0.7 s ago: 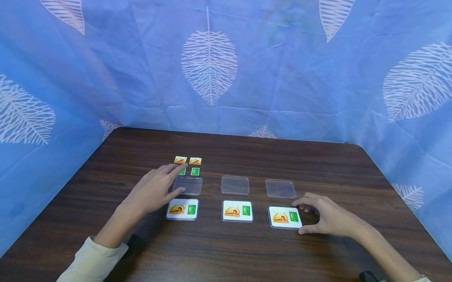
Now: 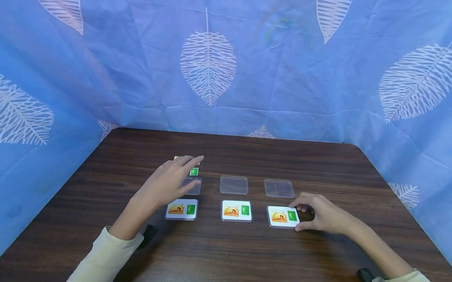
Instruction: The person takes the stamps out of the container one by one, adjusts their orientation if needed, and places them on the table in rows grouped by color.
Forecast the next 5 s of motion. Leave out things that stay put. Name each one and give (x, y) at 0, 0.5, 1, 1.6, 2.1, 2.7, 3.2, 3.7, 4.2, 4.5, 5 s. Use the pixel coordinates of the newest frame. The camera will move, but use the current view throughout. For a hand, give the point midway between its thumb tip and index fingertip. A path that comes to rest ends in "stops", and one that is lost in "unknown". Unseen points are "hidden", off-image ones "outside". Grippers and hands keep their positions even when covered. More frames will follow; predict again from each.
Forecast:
left hand: (206, 171) (216, 172) (241, 189) (244, 194) (245, 194) (247, 196) (248, 197) (264, 207) (277, 215) (279, 215) (282, 216)

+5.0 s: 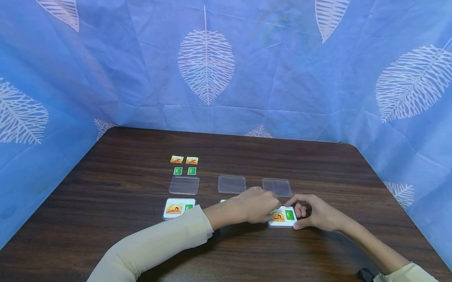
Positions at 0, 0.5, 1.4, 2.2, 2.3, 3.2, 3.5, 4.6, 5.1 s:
orange and yellow stamp: (278, 216) (278, 216) (278, 216) (279, 217) (279, 217) (280, 215) (277, 215) (261, 201) (247, 196)
left hand: (280, 215) (277, 214) (279, 215) (281, 214) (280, 214) (285, 211) (282, 211) (265, 198) (252, 192)

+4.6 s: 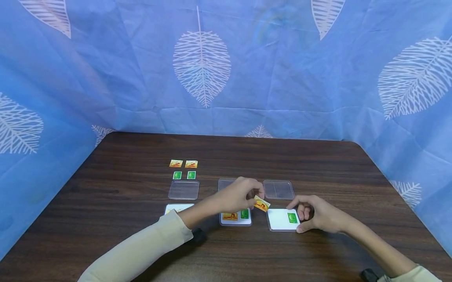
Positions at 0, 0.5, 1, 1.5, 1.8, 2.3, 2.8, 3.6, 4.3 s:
orange and yellow stamp: (261, 204) (246, 200) (242, 196) (236, 194) (229, 191) (217, 186) (207, 183) (202, 179) (183, 173)
left hand: (265, 201) (251, 196) (246, 192) (240, 190) (232, 187) (220, 187) (209, 182) (203, 178) (186, 172)

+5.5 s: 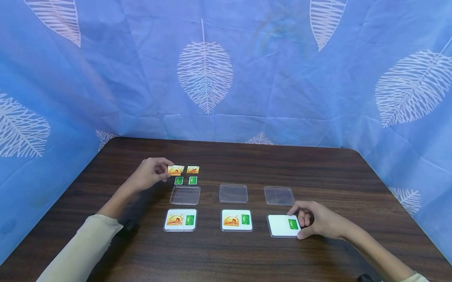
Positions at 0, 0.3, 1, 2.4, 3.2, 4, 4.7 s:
orange and yellow stamp: (174, 171) (170, 169) (164, 166) stops
left hand: (176, 171) (172, 168) (166, 164) (168, 165) (179, 157) (227, 176) (262, 197)

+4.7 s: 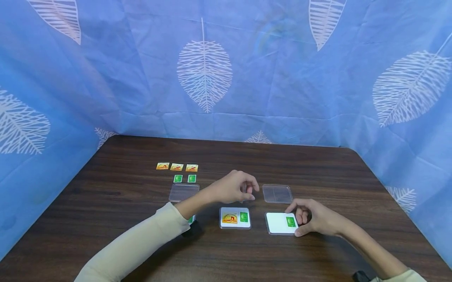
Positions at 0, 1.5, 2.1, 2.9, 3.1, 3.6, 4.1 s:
left hand: (261, 195) (291, 218) (294, 222) (290, 222) (292, 223) (295, 222) (298, 226)

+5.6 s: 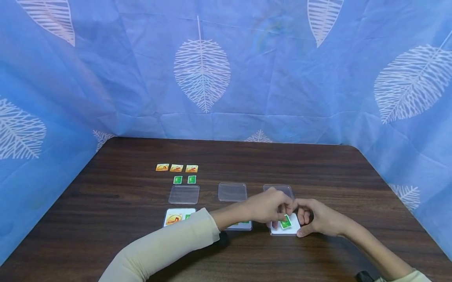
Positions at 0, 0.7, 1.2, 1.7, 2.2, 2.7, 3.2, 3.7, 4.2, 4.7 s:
green stamp: (285, 222) (270, 214) (260, 211) (254, 206) (249, 198) (244, 197) (240, 196) (234, 194) (228, 193) (217, 190)
left hand: (292, 218) (280, 211) (270, 208) (261, 204) (254, 195) (248, 196) (243, 196) (237, 194) (231, 193) (220, 189)

